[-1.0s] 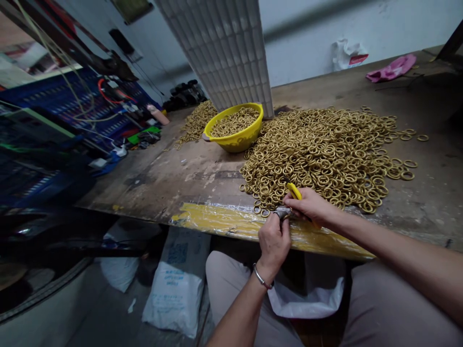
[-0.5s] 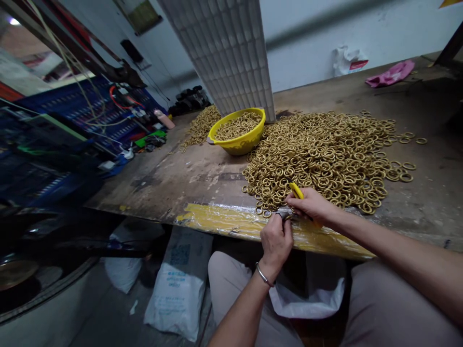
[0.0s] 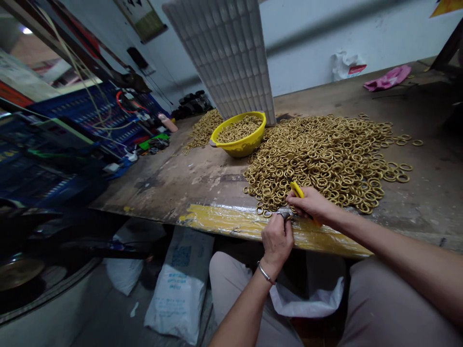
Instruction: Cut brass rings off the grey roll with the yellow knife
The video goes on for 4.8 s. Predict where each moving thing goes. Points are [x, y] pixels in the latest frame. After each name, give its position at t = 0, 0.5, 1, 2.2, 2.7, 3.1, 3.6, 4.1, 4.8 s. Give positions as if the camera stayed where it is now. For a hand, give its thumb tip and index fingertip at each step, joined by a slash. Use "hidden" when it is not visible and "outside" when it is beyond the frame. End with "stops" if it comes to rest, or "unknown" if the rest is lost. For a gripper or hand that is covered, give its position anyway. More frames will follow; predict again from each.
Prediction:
small grey roll: [287, 215] [292, 205] [290, 204] [290, 204] stops
left hand: [287, 219]/[289, 223] [292, 210]/[292, 207] stops

